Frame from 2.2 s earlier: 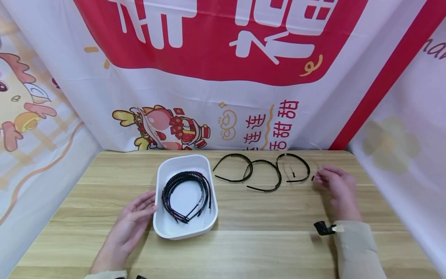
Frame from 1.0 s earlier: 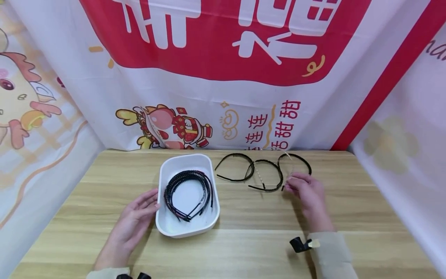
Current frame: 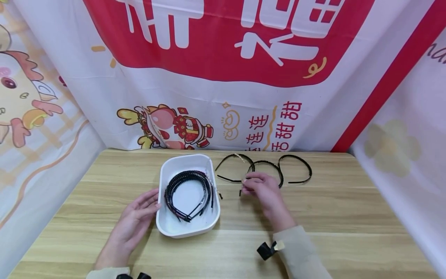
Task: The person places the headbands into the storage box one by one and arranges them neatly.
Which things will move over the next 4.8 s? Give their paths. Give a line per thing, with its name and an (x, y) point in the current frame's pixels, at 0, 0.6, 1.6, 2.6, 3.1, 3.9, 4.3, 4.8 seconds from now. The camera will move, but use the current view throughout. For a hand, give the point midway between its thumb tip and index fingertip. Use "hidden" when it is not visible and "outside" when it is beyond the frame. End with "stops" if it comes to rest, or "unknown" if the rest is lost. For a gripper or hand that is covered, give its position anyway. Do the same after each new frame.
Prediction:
thin silver wavy headband: (227, 174) (196, 180) (189, 186) (186, 189) stops
right hand: (241, 179) (214, 175) (204, 177) (203, 181) stops

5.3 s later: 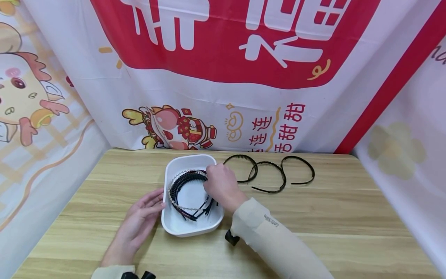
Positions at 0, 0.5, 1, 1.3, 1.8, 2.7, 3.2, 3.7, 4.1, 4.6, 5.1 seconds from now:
right hand: (205, 180) (205, 179) (218, 176) (236, 175) (270, 176) (302, 180) (302, 179) (303, 179) (302, 179) (307, 177) (309, 173)

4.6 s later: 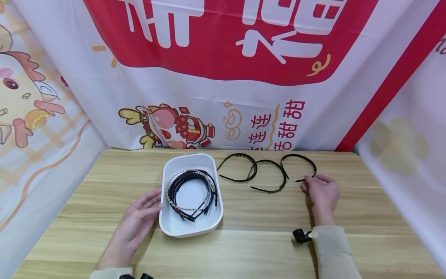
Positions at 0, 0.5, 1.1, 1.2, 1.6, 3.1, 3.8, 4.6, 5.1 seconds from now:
black ridged headband: (299, 167) (301, 161) (288, 160) (284, 158) (275, 158) (246, 169) (232, 173) (223, 173) (201, 177)
right hand: (307, 175) (310, 172) (298, 169) (294, 169) (286, 170) (260, 172) (246, 177) (239, 176) (218, 175)

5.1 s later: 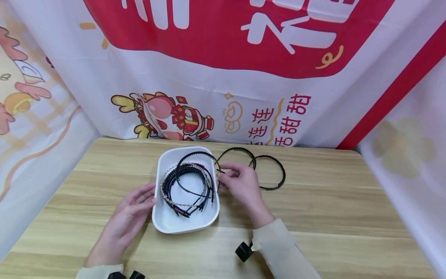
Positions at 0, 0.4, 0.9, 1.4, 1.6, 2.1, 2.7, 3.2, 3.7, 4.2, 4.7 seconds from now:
black ridged headband: (198, 173) (188, 176) (184, 179) stops
right hand: (216, 171) (205, 172) (202, 173) (199, 168) (198, 167) (199, 168) (202, 168) (225, 171) (258, 180) (274, 183) (273, 182)

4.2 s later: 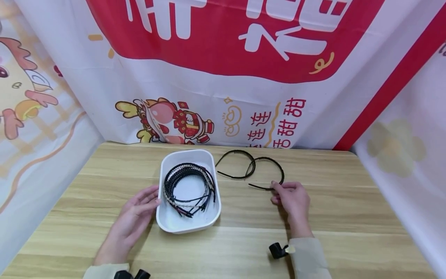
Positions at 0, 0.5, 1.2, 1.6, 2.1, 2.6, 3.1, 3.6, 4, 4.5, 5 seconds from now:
black wavy headband: (267, 174) (265, 174) (263, 177) (263, 177) (259, 179) (252, 180) (248, 179) (241, 174) (228, 173) (200, 177) (188, 180)
right hand: (273, 183) (272, 183) (274, 186) (275, 186) (272, 185) (266, 183) (262, 181) (256, 177) (242, 173) (216, 173) (204, 174)

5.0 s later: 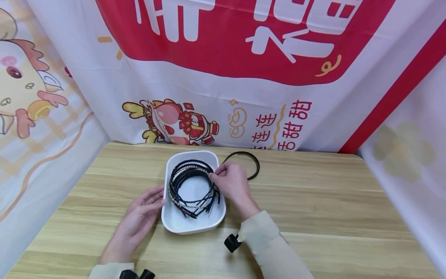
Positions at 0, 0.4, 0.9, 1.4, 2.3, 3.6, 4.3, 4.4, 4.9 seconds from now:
right hand: (209, 175) (207, 176) (208, 177) (206, 177) (228, 173) (252, 175) (256, 174) stops

